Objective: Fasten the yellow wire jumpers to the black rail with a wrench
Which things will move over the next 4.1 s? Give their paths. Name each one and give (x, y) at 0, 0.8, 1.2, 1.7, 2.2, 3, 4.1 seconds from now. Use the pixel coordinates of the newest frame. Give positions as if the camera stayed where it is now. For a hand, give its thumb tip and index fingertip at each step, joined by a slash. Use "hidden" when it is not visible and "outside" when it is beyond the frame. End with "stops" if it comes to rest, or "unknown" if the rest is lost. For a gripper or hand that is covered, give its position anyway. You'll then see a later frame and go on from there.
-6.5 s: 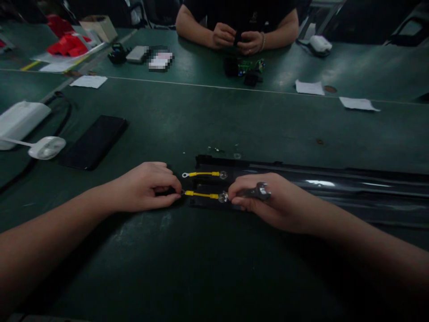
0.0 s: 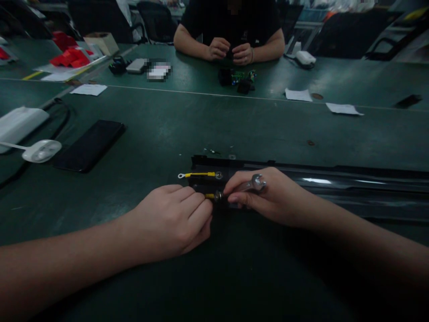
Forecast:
left hand: (210, 216)/(208, 212) (184, 210)/(196, 210) (180, 199)/(170, 202) (181, 188)/(168, 184) (186, 185)/(177, 187) (187, 182)/(174, 187) (185, 172)/(180, 174)

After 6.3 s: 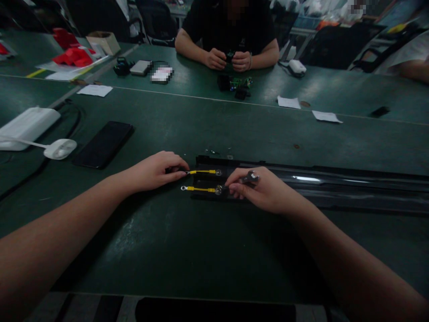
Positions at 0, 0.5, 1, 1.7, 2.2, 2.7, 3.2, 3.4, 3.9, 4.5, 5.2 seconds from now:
right hand: (230, 187)/(226, 190) (232, 188)/(223, 193) (232, 188)/(224, 193) (234, 179)/(229, 190) (229, 186)/(224, 189) (231, 186)/(225, 190) (231, 186)/(226, 191) (232, 186)/(225, 191) (233, 186)/(224, 189) stops

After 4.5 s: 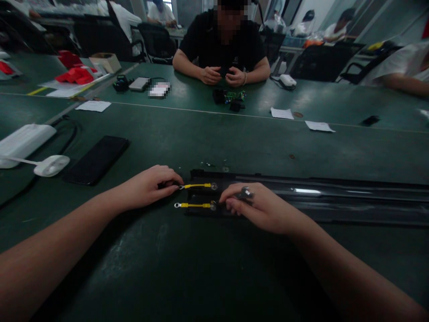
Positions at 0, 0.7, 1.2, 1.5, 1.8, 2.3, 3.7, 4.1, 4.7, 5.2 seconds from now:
silver metal wrench: (233, 198) (232, 197) (231, 198) (233, 195) (232, 199) (235, 200) (232, 198) (239, 192) (235, 204) (227, 206)
right hand: (229, 202)/(220, 206) (228, 198)/(223, 206) (226, 202)/(222, 208) (229, 198)/(218, 201) (226, 203)/(223, 209) (226, 205)/(226, 210) (231, 201)/(231, 199) (243, 193)/(244, 191) (244, 207)/(236, 205) (237, 213)/(232, 211)

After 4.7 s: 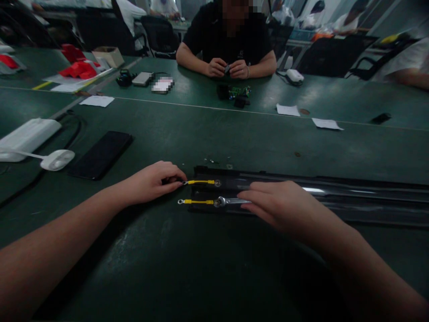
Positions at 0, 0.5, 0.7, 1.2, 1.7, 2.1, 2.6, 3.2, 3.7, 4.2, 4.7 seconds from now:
silver metal wrench: (239, 201) (230, 203) (225, 203) (220, 204) hidden hidden hidden (224, 203) (220, 204) hidden hidden
left hand: (181, 184)/(186, 182) (181, 184)/(185, 182) (181, 184)/(185, 182) (180, 184)/(184, 182) (180, 185)/(184, 182) (180, 184)/(184, 182) (180, 184)/(184, 182) (181, 205)/(188, 205) stops
right hand: (248, 204)/(240, 203) (241, 210)/(235, 208) (240, 208)/(233, 209) (233, 206)/(225, 207) (232, 210)/(227, 212) (232, 208)/(230, 216) (235, 204)/(227, 208) (233, 203)/(225, 208) (231, 207)/(225, 214) (230, 204)/(226, 209) (234, 204)/(225, 208)

